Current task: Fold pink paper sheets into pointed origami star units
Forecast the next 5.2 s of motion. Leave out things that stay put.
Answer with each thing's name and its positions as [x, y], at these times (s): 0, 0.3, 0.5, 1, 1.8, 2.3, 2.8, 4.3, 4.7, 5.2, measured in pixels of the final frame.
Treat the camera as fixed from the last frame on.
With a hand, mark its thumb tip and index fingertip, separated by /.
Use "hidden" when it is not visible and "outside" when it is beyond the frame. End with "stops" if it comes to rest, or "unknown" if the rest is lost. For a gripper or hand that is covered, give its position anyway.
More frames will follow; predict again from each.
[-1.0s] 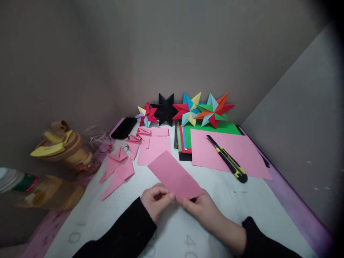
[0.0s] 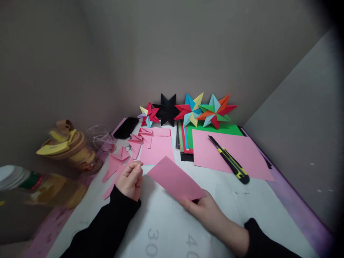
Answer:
pink creased paper square: [175, 180] [175, 175] [177, 171] [184, 179] [180, 179] [181, 176] [187, 186] [176, 179] [178, 185] [174, 184]
left hand: [143, 166]/[142, 165] [159, 178]/[158, 179] [169, 188]/[165, 194] [176, 194]/[173, 201] [167, 189]/[168, 193] [162, 183]/[165, 186] [163, 189]/[165, 171] [169, 200]/[176, 199] [174, 212]/[179, 208] [175, 215]/[181, 208]
right hand: [180, 199]/[179, 198] [187, 187]/[189, 192] [192, 179]/[193, 183] [185, 191]/[186, 188] [210, 164]/[206, 168] [205, 173]/[201, 170] [197, 175]/[200, 175] [197, 193]/[188, 197] [201, 196]/[191, 203] [190, 192]/[185, 189]

